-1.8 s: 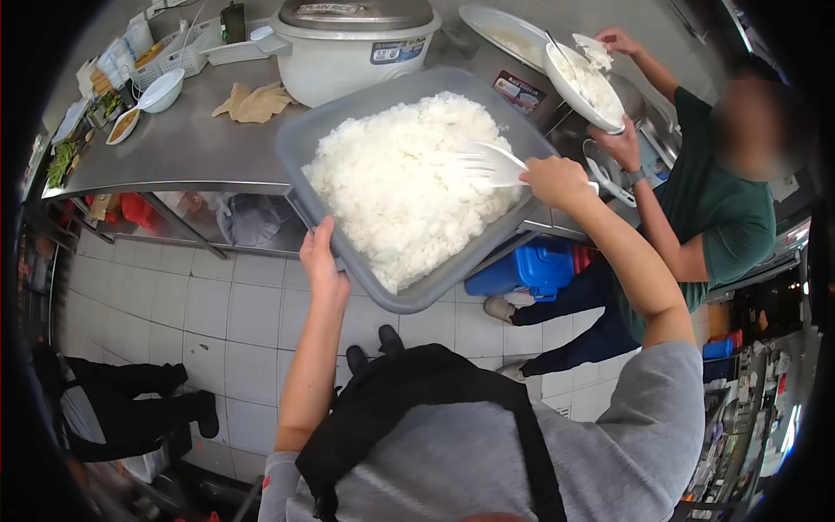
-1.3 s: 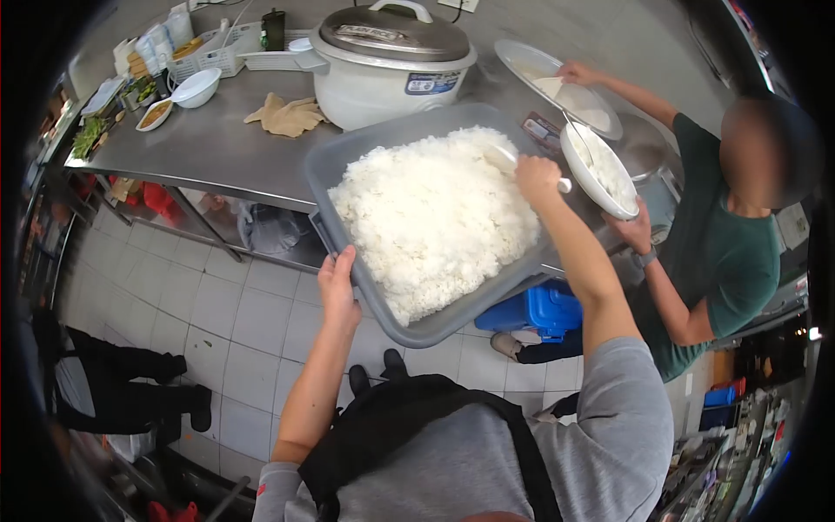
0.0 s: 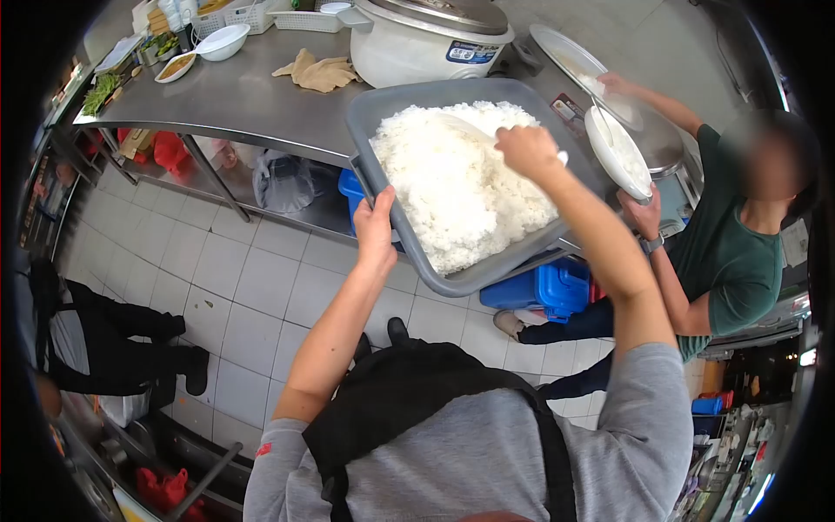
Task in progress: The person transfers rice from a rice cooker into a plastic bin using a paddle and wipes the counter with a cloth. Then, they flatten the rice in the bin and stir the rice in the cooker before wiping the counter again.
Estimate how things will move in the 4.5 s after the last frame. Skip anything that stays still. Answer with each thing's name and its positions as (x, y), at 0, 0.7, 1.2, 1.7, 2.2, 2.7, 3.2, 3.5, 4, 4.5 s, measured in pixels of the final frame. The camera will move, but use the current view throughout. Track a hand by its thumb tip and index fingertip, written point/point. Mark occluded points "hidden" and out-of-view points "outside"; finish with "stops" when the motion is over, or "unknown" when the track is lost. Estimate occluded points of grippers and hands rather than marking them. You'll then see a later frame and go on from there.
gray plastic bin of rice: (463, 183) (486, 190) (487, 188) (479, 185) (476, 183) stops
white slotted rice paddle: (485, 138) (541, 205) (571, 168) (568, 158) (579, 182) (556, 163) (545, 172) stops
left hand: (389, 186)/(392, 190) (387, 188)/(390, 189) (388, 187)/(389, 189) (405, 194)/(386, 192) (402, 193)/(387, 192) (400, 193)/(387, 190) (397, 188)/(389, 189) (397, 187)/(387, 192) (390, 184)/(385, 185) (391, 181)/(385, 182)
right hand: (501, 147)/(509, 143) (561, 216)/(569, 215) (585, 182)/(594, 179) (581, 182)/(591, 180) (596, 195)/(602, 190) (572, 188)/(580, 188) (566, 193)/(572, 190) stops

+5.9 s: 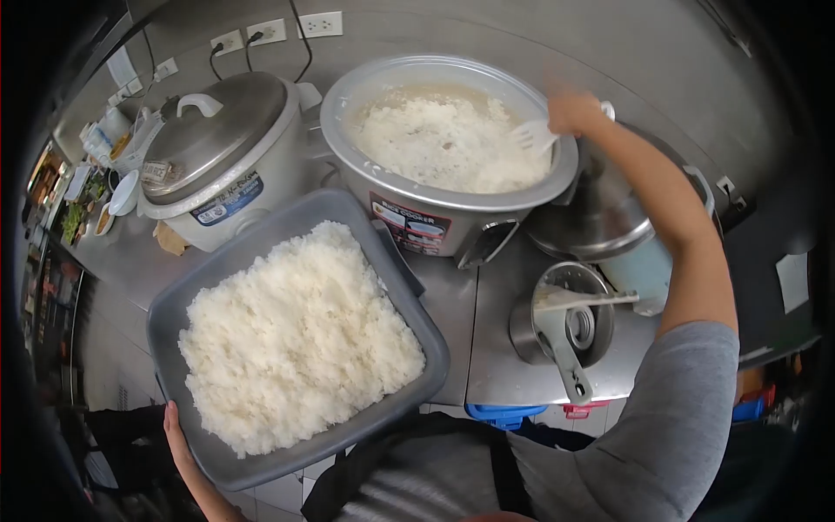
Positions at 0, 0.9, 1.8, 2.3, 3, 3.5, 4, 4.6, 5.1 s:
gray plastic bin of rice: (298, 339) (296, 343) (264, 365) (282, 358) (287, 336) (287, 349) (251, 382) (253, 352) (142, 371)
white slotted rice paddle: (543, 132) (514, 156) (266, 353) (267, 328) (484, 103) (432, 86) (307, 229) (401, 312) (205, 381)
left hand: (168, 403)/(175, 399) (171, 400)/(177, 398) (185, 432)/(177, 424) (186, 428)/(179, 419) (183, 428)/(175, 429) (185, 428)/(179, 426) (188, 433)/(195, 415) (165, 415)/(174, 405) (106, 384)/(114, 378)
right hand: (557, 123)/(562, 121) (511, 143)/(515, 154) (300, 344)/(296, 335) (316, 321)/(309, 310) (503, 103)/(502, 101) (449, 78)/(453, 72) (341, 220)/(372, 230) (415, 343)/(418, 339) (217, 423)/(222, 414)

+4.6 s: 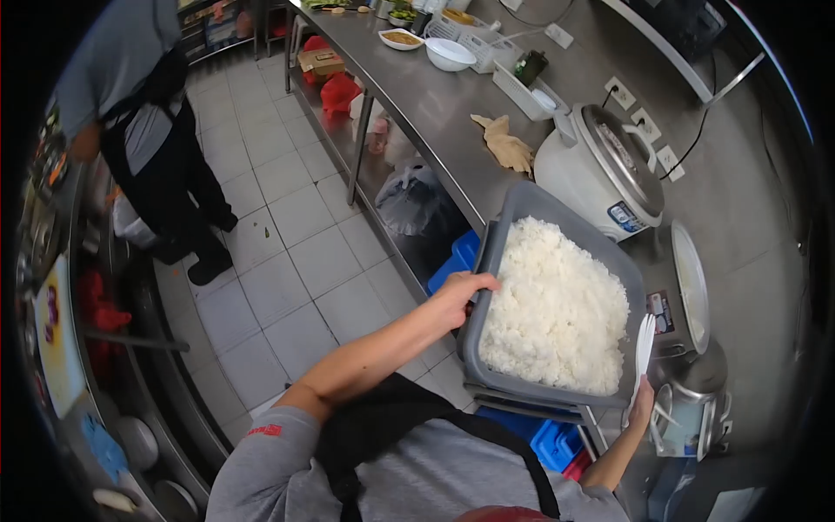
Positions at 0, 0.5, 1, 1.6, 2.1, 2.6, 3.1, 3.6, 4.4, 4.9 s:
gray plastic bin of rice: (553, 303) (467, 214) (396, 123) (399, 121) (422, 102) (435, 85) (431, 82) (425, 80) (431, 63) (438, 71)
white slotted rice paddle: (645, 355) (602, 309) (526, 179) (527, 125) (523, 196) (530, 204) (537, 178) (534, 169) (489, 132) (491, 132)
left hand: (498, 283)/(496, 281) (368, 155)/(375, 162) (306, 81)/(315, 91) (292, 88)/(296, 92) (321, 86)/(326, 93) (387, 103)/(380, 103) (322, 78)/(322, 86) (376, 42)/(367, 45) (399, 32)/(400, 39) (462, 59)/(472, 58)
right hand: (643, 373)/(633, 373) (594, 341)/(582, 336) (517, 203)/(504, 204) (528, 141)/(521, 147) (528, 203)/(522, 213) (532, 222)/(529, 233) (541, 198)/(545, 206) (524, 188)/(508, 198) (451, 139)/(463, 146) (453, 139)/(464, 144)

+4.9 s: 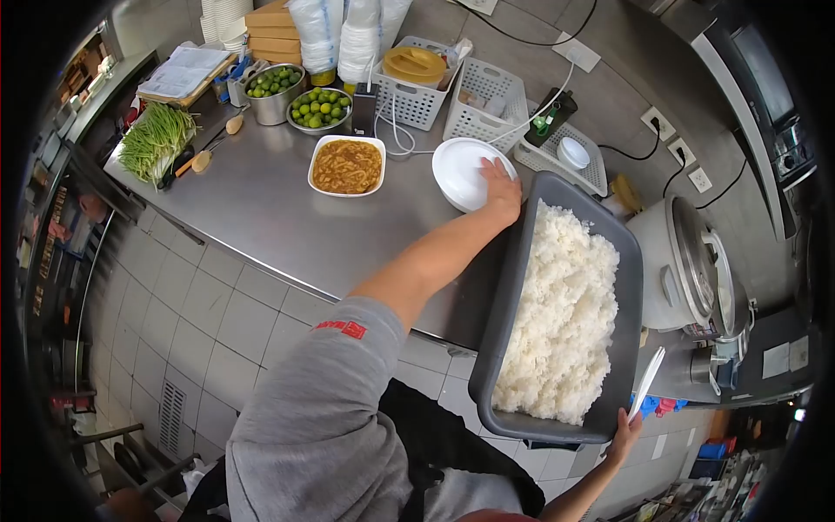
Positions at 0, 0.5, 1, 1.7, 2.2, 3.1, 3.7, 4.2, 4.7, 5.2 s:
gray plastic bin of rice: (558, 311) (570, 320) (567, 334) (566, 314) (566, 314) (552, 320) (551, 316) (548, 320) (550, 317) (552, 312)
white slotted rice paddle: (646, 384) (654, 390) (658, 384) (668, 400) (683, 387) (616, 277) (608, 245) (569, 213) (616, 237) (642, 260)
white lidded bowl: (470, 174) (451, 167) (462, 180) (456, 176) stops
left hand: (511, 193)/(515, 176) (481, 204)/(496, 172) (481, 227)/(512, 182) (634, 450)/(651, 442) (645, 381)/(651, 360) (574, 445)/(578, 431) (557, 439)/(562, 422) stops
right hand: (623, 410)/(628, 403) (626, 408)/(630, 405) (625, 404)/(631, 406) (656, 425)/(657, 424) (676, 408)/(676, 405) (627, 286)/(629, 277) (623, 252)/(621, 248) (586, 210)/(584, 211) (640, 240)/(637, 235) (661, 273)/(660, 262)

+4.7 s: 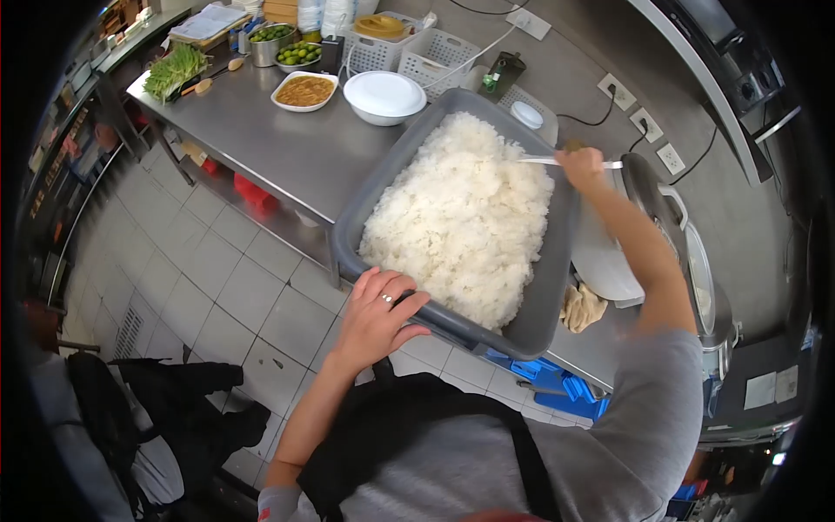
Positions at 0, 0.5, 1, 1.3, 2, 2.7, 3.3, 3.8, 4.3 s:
white slotted rice paddle: (541, 159) (561, 168) (470, 180) (484, 179) (533, 271) (526, 181) (536, 169) (536, 270) (549, 219)
left hand: (426, 332)/(424, 298) (425, 334)/(426, 300) (426, 333)/(413, 296) (424, 333)/(412, 300) (426, 335)/(420, 301) (431, 332)/(426, 295) (422, 328)/(395, 286) (405, 319)/(392, 280) (408, 321)/(388, 274)
right hand: (569, 163)/(567, 160) (586, 182)/(586, 173) (487, 194)/(495, 191) (510, 189)/(514, 183) (552, 285)/(563, 282) (541, 191)/(549, 190) (554, 176)/(559, 174) (563, 285)/(573, 281) (563, 227)/(572, 227)

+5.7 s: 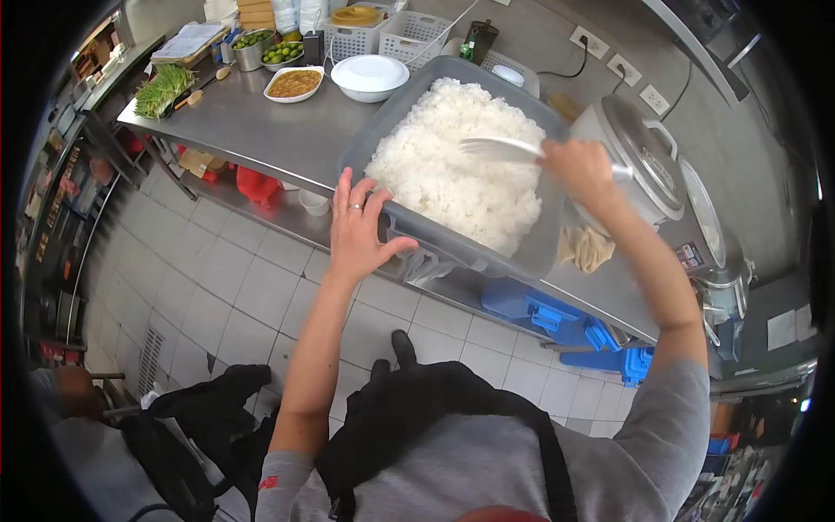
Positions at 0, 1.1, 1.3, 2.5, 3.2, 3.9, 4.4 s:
gray plastic bin of rice: (457, 166) (472, 159) stops
white slotted rice paddle: (517, 153) (677, 347) (689, 368) (732, 237) (728, 227) (744, 230) (728, 221)
left hand: (415, 245)/(386, 197) (419, 236)/(418, 193) (603, 280)/(611, 261) (698, 229)/(687, 216) (696, 188)/(691, 186) (718, 188)/(717, 187) (693, 204)/(680, 202)
right hand: (540, 168)/(549, 165) (675, 371)/(678, 367) (683, 388)/(682, 386) (729, 251)/(728, 256) (718, 234)/(714, 232) (737, 230)/(731, 228) (726, 232)/(725, 241)

